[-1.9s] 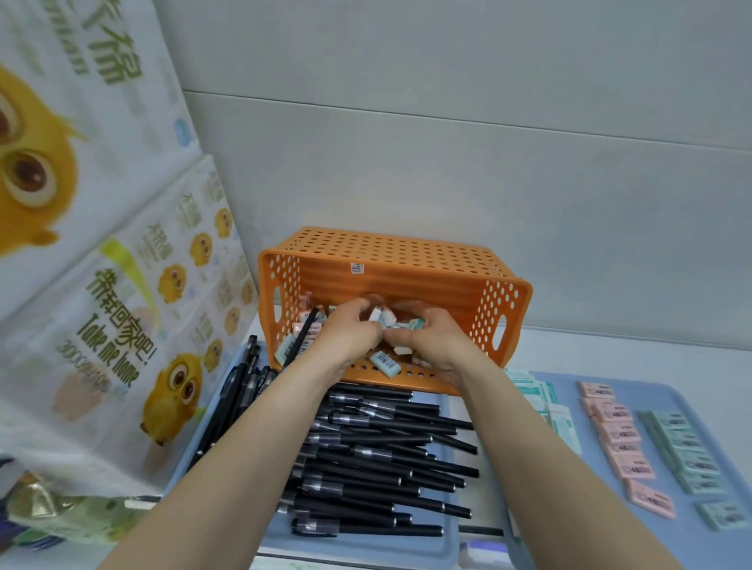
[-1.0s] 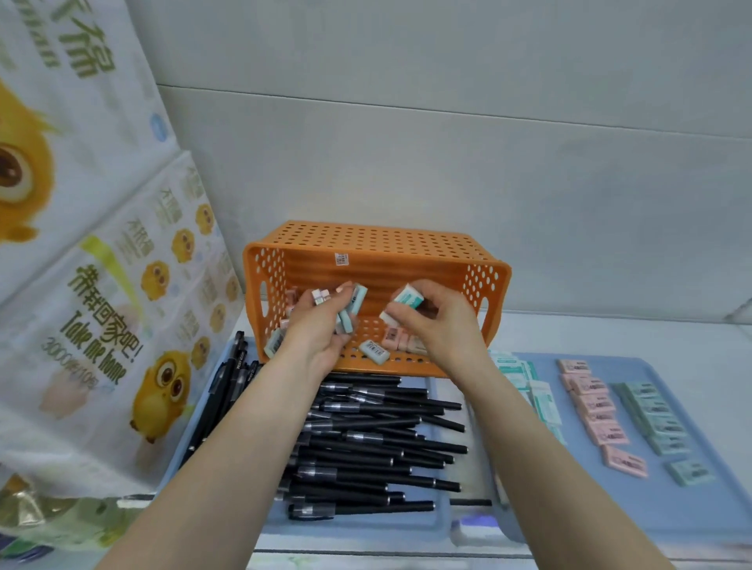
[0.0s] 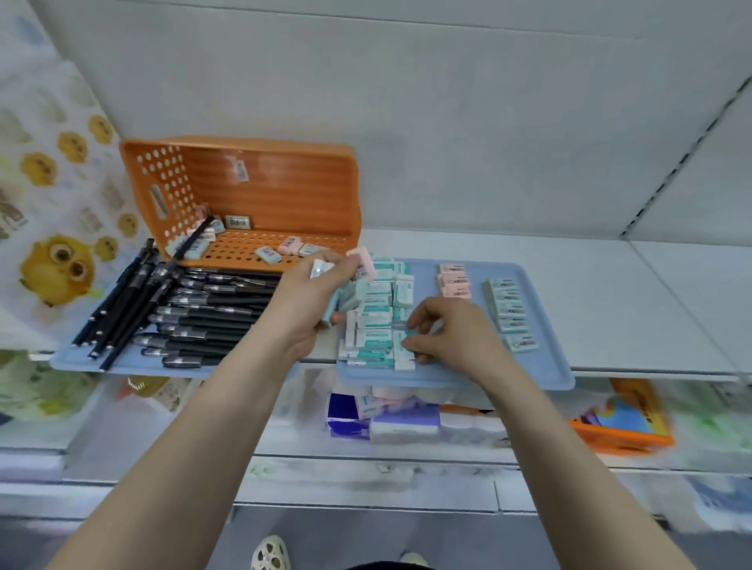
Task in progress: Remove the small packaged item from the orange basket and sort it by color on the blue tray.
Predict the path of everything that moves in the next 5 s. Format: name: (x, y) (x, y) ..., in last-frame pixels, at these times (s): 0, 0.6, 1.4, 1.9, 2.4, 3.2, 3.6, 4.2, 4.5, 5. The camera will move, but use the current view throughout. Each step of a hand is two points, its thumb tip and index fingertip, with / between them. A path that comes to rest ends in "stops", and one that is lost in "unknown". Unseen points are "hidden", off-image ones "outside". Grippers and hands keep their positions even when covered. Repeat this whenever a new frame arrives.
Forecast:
handful of packaged erasers: (334, 284) (376, 286) (394, 286) (394, 278) (396, 279) (359, 269) (418, 280) (446, 282) (357, 255) (349, 265)
pink eraser: (363, 261) (491, 272) (455, 312) (459, 315) (452, 311) stops
green eraser: hidden (401, 286) (423, 278) (425, 272) (426, 271) (470, 264) (541, 290) hidden hidden hidden
white and teal eraser: hidden hidden hidden hidden hidden hidden (442, 268) (485, 281) (453, 279) (403, 326)
left hand: (357, 256)/(347, 267) (400, 262)/(398, 256) (417, 262)/(414, 251) (420, 255)/(416, 246) (420, 255)/(416, 245) (373, 250)/(371, 236) (443, 266)/(441, 261) (475, 270)/(471, 266) (365, 268)/(363, 233) (367, 271)/(354, 238)
right hand: (409, 343)/(412, 332) (492, 277)/(497, 271) (456, 315)/(448, 301) (491, 299)/(462, 294) (460, 304)/(449, 297) (491, 263)/(479, 252) (550, 280)/(549, 271) (495, 277)/(495, 273) (470, 271)/(472, 257) (401, 329)/(402, 322)

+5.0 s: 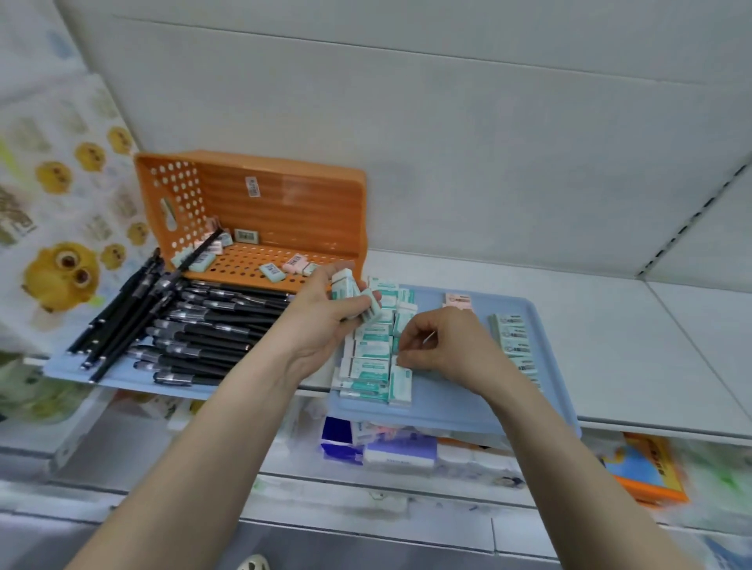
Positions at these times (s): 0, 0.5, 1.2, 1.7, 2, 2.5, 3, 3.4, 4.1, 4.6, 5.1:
handful of packaged erasers: (350, 291) (374, 288) (425, 297) hidden hidden hidden hidden hidden hidden hidden hidden
green eraser: (370, 306) (457, 305) (554, 327) (532, 379) (532, 380) hidden hidden hidden hidden hidden hidden
white and teal eraser: hidden hidden (436, 298) (472, 317) (488, 326) (440, 284) (405, 288) (406, 303) (404, 319) hidden hidden
white and teal eraser: hidden hidden (415, 292) (445, 311) (458, 314) (345, 292) (349, 307) (363, 308) (356, 321) hidden hidden
left hand: (368, 300)/(357, 264) (395, 290)/(382, 255) (442, 306)/(438, 285) (469, 323)/(464, 297) (478, 332)/(466, 307) (343, 280)/(352, 273) (350, 298)/(352, 288) (361, 301)/(367, 285) (367, 328)/(366, 297) (295, 290)/(303, 268) (278, 276)/(276, 261)
right hand: (400, 362)/(401, 355) (472, 309)/(463, 297) (565, 326)/(548, 317) (538, 372)/(531, 368) (507, 321)/(510, 319) (451, 275)/(439, 254) (411, 275)/(407, 266) (412, 289)/(409, 282) (406, 304)/(406, 300) (353, 268)/(343, 271) (302, 267)/(295, 253)

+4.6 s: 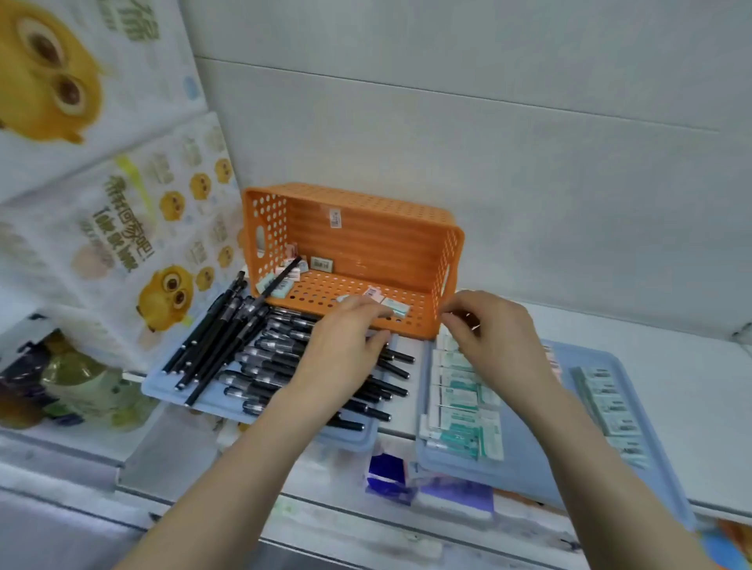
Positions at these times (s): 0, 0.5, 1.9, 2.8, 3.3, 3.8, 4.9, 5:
green eraser: (345, 297) (351, 304) (395, 299) (496, 335) (517, 359) (531, 361) (593, 349) (583, 356)
pink eraser: (372, 294) (372, 297) (418, 308) (608, 368) (561, 441) (554, 423) stops
white and teal eraser: (396, 307) hidden (505, 361) (454, 370) stops
left hand: (386, 330)/(394, 308) (357, 309)/(354, 293) (413, 304)/(414, 304) (492, 342)/(515, 327) (512, 361)/(526, 343) (519, 369)/(528, 346) (563, 394)/(567, 376) (561, 394)/(567, 374)
right hand: (449, 314)/(438, 316) (379, 301)/(371, 286) (522, 344)/(520, 337) (630, 370)/(623, 354) (559, 433)/(561, 425) (548, 432)/(549, 411) (607, 348)/(609, 343) (597, 352)/(594, 350)

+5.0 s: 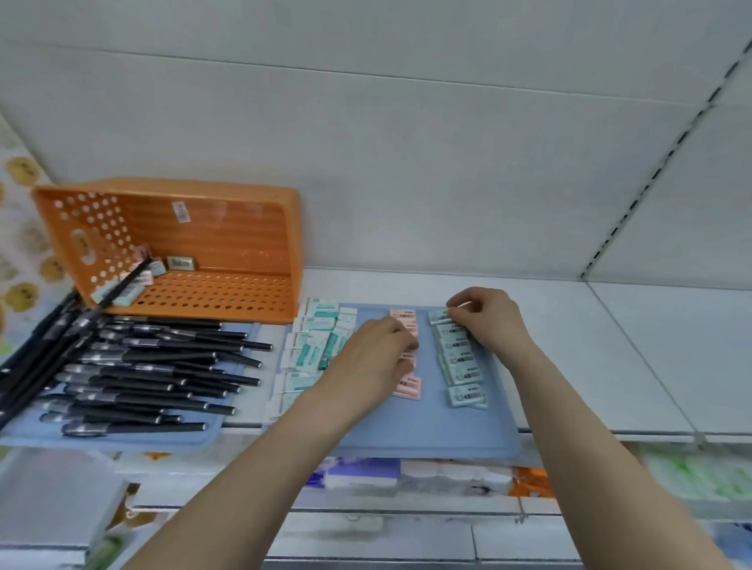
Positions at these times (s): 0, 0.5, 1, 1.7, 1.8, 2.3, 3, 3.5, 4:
handful of pink and green erasers: (133, 282) (133, 282) (133, 282) (133, 282) (128, 281) (153, 269) (191, 276) (198, 279) (203, 270)
black pen: (122, 286) (122, 286) (102, 285) (79, 297) (79, 297) (79, 297) hidden hidden (147, 250)
left hand: (410, 354)/(418, 334) (204, 277)/(216, 259) (59, 266)/(48, 223) (60, 265)/(55, 221) (58, 267)/(56, 220) (47, 262)/(39, 218) (150, 279)/(149, 250) (182, 287)/(181, 260) (191, 272)/(200, 254)
right hand: (451, 309)/(449, 307) (300, 271)/(288, 267) (140, 277)/(112, 264) (151, 290)/(154, 263) (111, 295)/(116, 267) (144, 281)/(154, 268) (166, 286)/(181, 264) (185, 288)/(203, 270) (194, 275)/(197, 272)

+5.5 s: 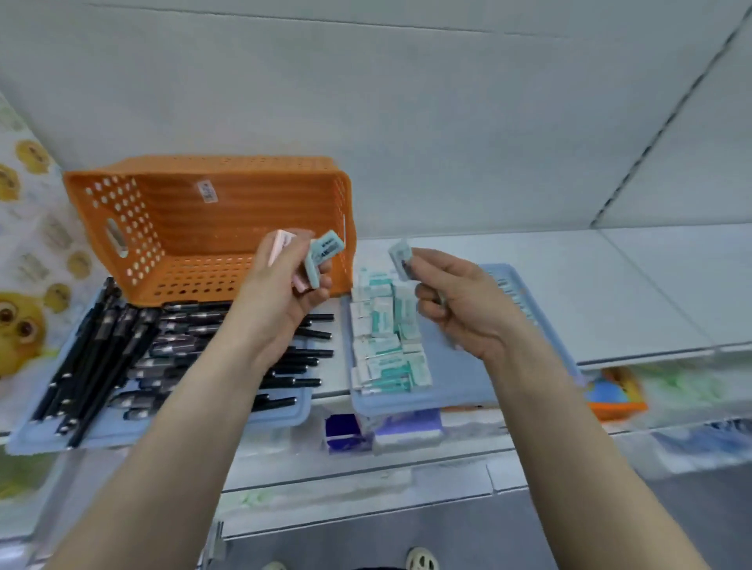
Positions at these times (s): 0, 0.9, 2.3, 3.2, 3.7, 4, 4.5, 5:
handful of pink and green erasers: (303, 259) (482, 298) (493, 306) (449, 294) (438, 284) (425, 283) (418, 286) (405, 294)
green eraser: (402, 260) (536, 365) stops
green eraser: (327, 246) (564, 311) (531, 351) stops
green eraser: hidden (502, 289) (519, 300) (480, 275) hidden hidden hidden hidden
pink eraser: hidden hidden hidden (459, 281) (498, 266) (491, 280) (479, 284) (455, 299)
green eraser: hidden hidden hidden hidden (417, 289) (406, 287) (410, 288) (402, 303)
left hand: (308, 233)/(314, 234) (488, 274)/(490, 277) (510, 285)/(515, 290) (448, 273)/(459, 265) (438, 249)/(446, 254) (422, 258)/(432, 252) (424, 299)/(434, 258) (407, 292)/(407, 277)
right hand: (410, 264)/(398, 257) (568, 324)/(554, 300) (534, 300)/(531, 290) (494, 269)/(492, 268) (510, 267)/(506, 257) (502, 277)/(499, 271) (490, 298)/(487, 278) (468, 302)/(462, 296)

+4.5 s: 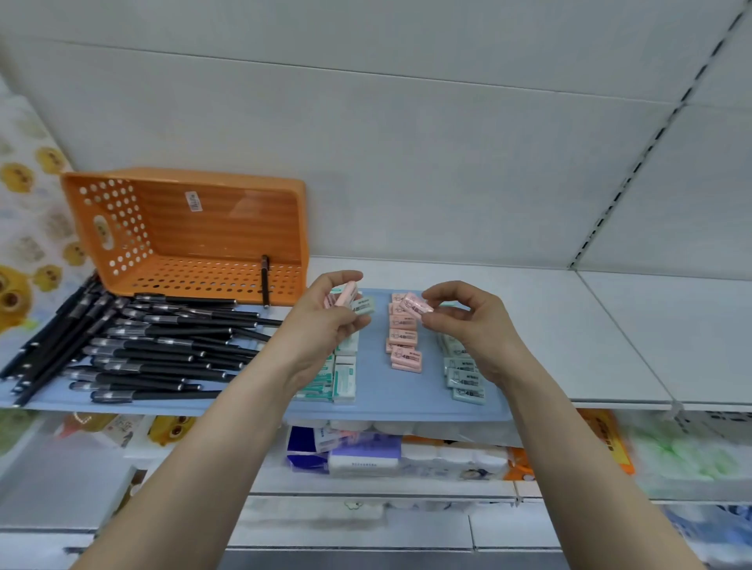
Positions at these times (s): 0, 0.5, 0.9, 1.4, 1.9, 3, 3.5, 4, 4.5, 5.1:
pink eraser: (416, 306) (398, 319) (403, 318) (403, 318) hidden hidden hidden hidden hidden hidden
pink eraser: (345, 294) (339, 298) (394, 295) (397, 337) (400, 338) (400, 338) (400, 338) hidden hidden hidden
green eraser: (362, 306) (357, 320) (385, 332) (369, 302) (450, 302) (440, 300) stops
pink eraser: hidden hidden (357, 309) (331, 303) (366, 307) (406, 362) (397, 364) hidden hidden hidden
black pen: (264, 281) (264, 281) (264, 281) (264, 281) (264, 281) (264, 281) (264, 281) (257, 279) (191, 288) (188, 301)
left hand: (356, 313)/(367, 275) (344, 305)/(349, 292) (383, 312)/(382, 302) (362, 311)/(357, 287) (381, 315)/(381, 287) (334, 321)/(350, 309) (295, 349)/(308, 329) (211, 306)/(218, 297) (183, 340)/(174, 322) (195, 317)/(191, 294)
right hand: (425, 320)/(424, 300) (412, 324)/(404, 316) (408, 297)/(404, 288) (406, 338)/(409, 332) (470, 306)/(470, 298) (424, 361)/(418, 358) (400, 373)/(398, 365) (270, 275)/(264, 279) (229, 298)/(212, 287) (263, 281)/(244, 279)

